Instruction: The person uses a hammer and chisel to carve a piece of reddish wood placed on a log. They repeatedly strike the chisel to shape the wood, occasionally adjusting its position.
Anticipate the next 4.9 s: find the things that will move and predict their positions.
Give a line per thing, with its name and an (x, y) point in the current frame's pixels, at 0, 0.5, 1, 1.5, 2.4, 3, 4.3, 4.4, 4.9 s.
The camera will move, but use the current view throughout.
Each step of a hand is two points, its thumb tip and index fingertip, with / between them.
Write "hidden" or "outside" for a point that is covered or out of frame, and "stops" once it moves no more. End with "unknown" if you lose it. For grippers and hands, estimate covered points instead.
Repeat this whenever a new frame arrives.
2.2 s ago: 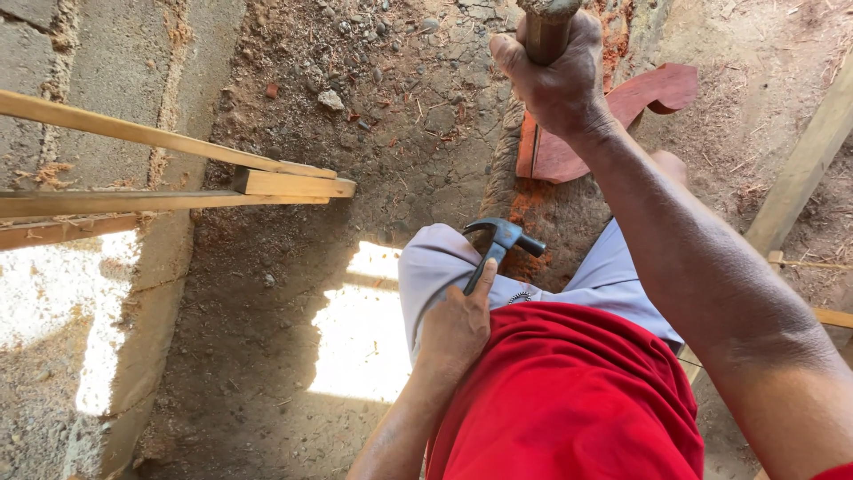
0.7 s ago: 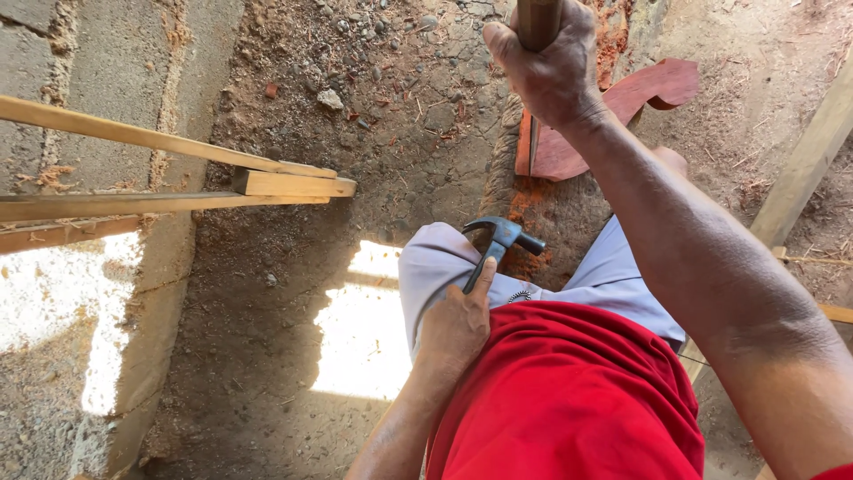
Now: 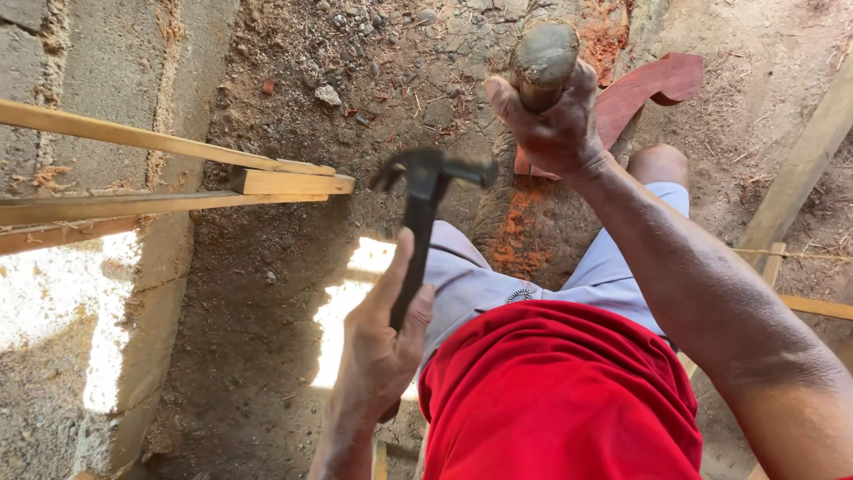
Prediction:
claw hammer with black handle: (416, 233) (456, 90) (441, 92) (482, 102) (489, 145) (457, 166) (491, 166) (396, 196) (357, 207)
wooden-handled chisel: (542, 85) (534, 84) (538, 92) (535, 108) (529, 131) (526, 138) (534, 139) (526, 140) (535, 97)
left hand: (431, 295)/(407, 234) (451, 191)/(423, 103) (442, 188)/(408, 103) (471, 209)/(455, 127) (470, 237)/(456, 162) (459, 267)/(442, 217) (468, 273)/(455, 209) (457, 278)/(430, 223) (404, 292)/(337, 242)
right hand: (489, 86)/(504, 98) (486, 87)/(502, 88) (493, 87)/(506, 87) (494, 115)/(495, 104) (491, 140)/(496, 122) (495, 154)/(500, 133) (491, 150)/(498, 133) (492, 151)/(498, 136) (495, 105)/(504, 84)

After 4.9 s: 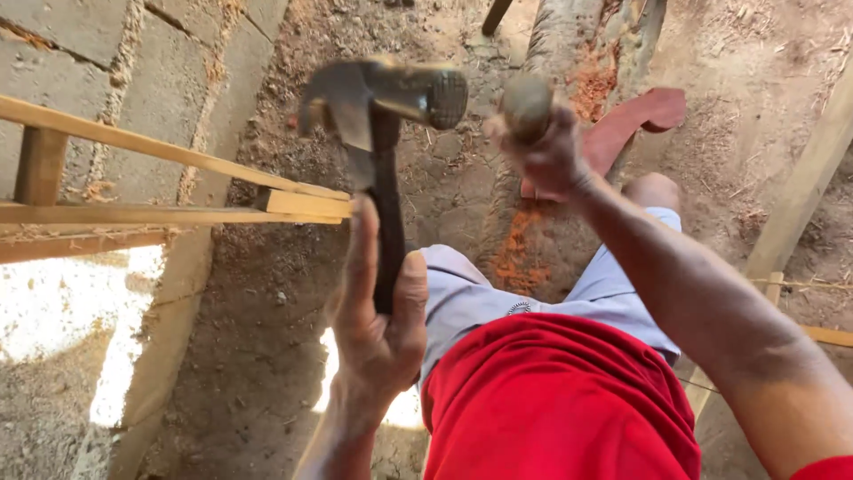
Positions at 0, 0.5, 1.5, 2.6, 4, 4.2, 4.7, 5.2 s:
claw hammer with black handle: (378, 187) (457, 248) (518, 262) (518, 262) (518, 261) (519, 261) (521, 261) (432, 90)
wooden-handled chisel: (528, 117) (543, 47) (531, 48) (535, 46) (529, 53) (527, 72) (533, 63) (527, 66)
left hand: (415, 264)/(362, 212) (471, 299)/(448, 252) (498, 308)/(514, 267) (499, 306)/(515, 267) (499, 306)/(515, 267) (500, 307)/(516, 267) (509, 305)/(516, 268) (453, 182)/(419, 111)
right hand: (494, 125)/(501, 108) (496, 48)/(515, 57) (490, 48)/(497, 33) (492, 47)/(501, 36) (491, 55)/(505, 56) (487, 72)/(507, 80) (490, 66)/(510, 66) (491, 72)/(502, 63)

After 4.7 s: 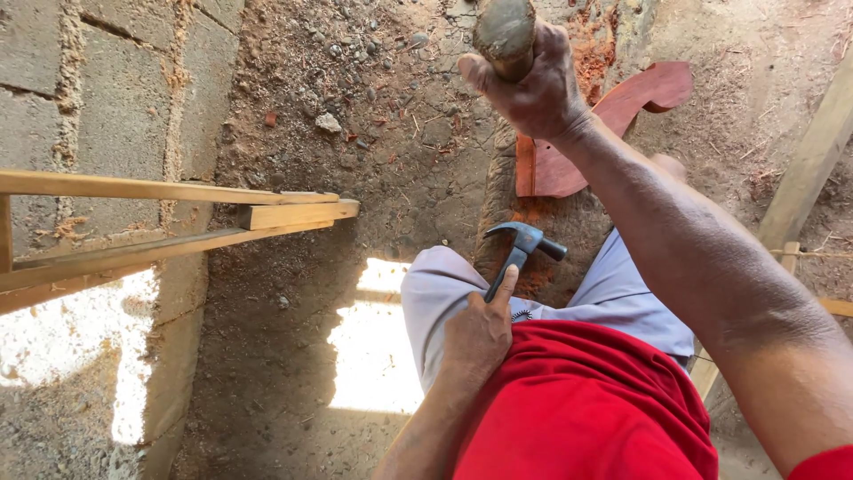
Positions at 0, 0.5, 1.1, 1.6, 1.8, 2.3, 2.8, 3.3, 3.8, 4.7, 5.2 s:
claw hammer with black handle: (513, 261) (380, 134) (443, 74) (472, 87) (453, 49) (397, 105) (395, 112) (305, 154) (329, 169) (379, 269) (469, 277)
wooden-handled chisel: (509, 56) (503, 60) (500, 62) (518, 73) (511, 62) (490, 73) (482, 91) (479, 101) (466, 100) (550, 118) (672, 154)
curved reddish wood piece: (600, 128) (600, 128) (600, 128) (600, 128) (600, 128) (600, 128) (600, 128) (600, 128) (600, 128) (600, 128) (563, 194)
left hand: (503, 309)/(509, 269) (418, 229)/(363, 168) (442, 173)/(421, 105) (475, 170)/(449, 98) (460, 165)/(423, 92) (432, 196)/(385, 143) (416, 203)/(370, 150) (351, 242)/(264, 185) (376, 246)/(309, 185) (411, 314)/(367, 274) (478, 319)/(455, 276)
right hand: (461, 64)/(484, 61) (463, 70)/(475, 57) (466, 78)/(475, 67) (478, 75)/(482, 71) (480, 74)/(489, 74) (468, 84)/(471, 69) (449, 104)/(456, 99) (449, 115)/(453, 103) (444, 111)/(441, 92) (492, 166)/(469, 129) (574, 209)/(563, 163)

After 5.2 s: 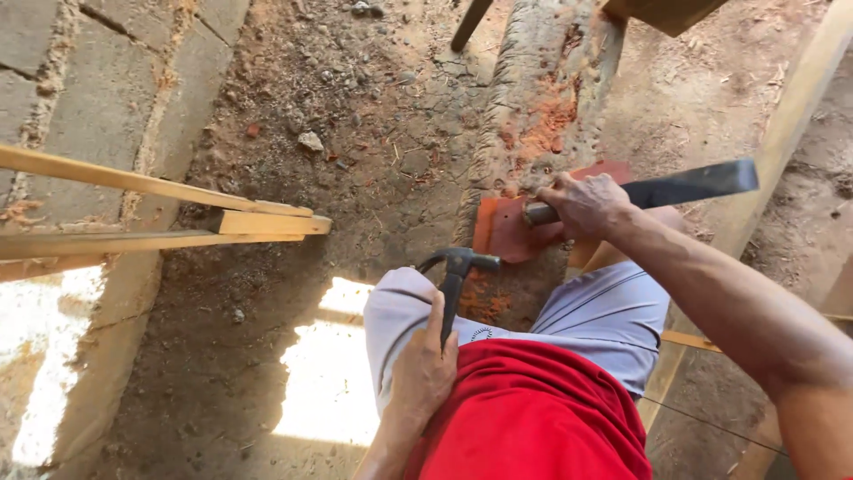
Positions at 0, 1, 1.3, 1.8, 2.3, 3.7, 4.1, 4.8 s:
claw hammer with black handle: (450, 293) (435, 278) (430, 277) (437, 277) (435, 276) (469, 135) (458, 116) (458, 112)
wooden-handled chisel: (640, 195) (508, 106) (500, 106) (509, 102) (511, 104) (517, 139) (520, 132) (510, 126)
left hand: (456, 335)/(436, 292) (448, 327)/(418, 283) (445, 324)/(414, 281) (450, 324)/(420, 282) (448, 324)/(418, 281) (455, 233)/(442, 163) (450, 229)/(426, 150) (443, 216)/(433, 144)
right hand: (551, 237)/(543, 194) (461, 93)/(481, 112) (451, 99)/(477, 111) (460, 90)/(487, 108) (465, 96)/(485, 110) (471, 138)/(477, 140) (479, 138)/(483, 138) (471, 134)/(487, 135)

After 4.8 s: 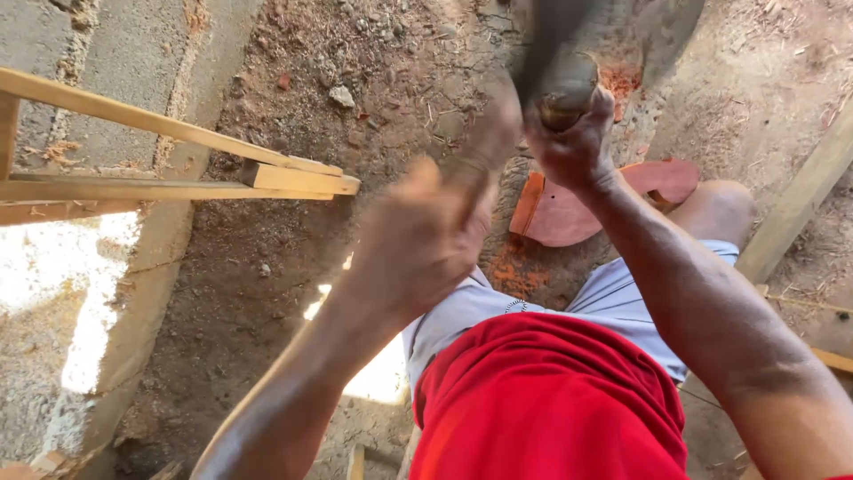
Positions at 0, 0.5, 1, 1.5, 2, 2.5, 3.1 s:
claw hammer with black handle: (533, 73) (516, 107) (513, 117) (518, 80) (446, 107) (439, 213) (508, 271)
wooden-handled chisel: (565, 101) (559, 110) (553, 121) (549, 131) (542, 134) (583, 108) (620, 119)
left hand: (496, 188)/(502, 106) (482, 180)/(471, 88) (479, 203)/(472, 124) (477, 216)/(486, 139) (473, 208)/(449, 123) (453, 279)/(431, 228) (489, 320)/(504, 278)
right hand: (521, 106)/(537, 108) (522, 116)/(528, 115) (513, 118)/(525, 116) (512, 131)/(517, 119) (510, 128)/(517, 129) (549, 106)/(557, 108) (598, 91)/(618, 94)

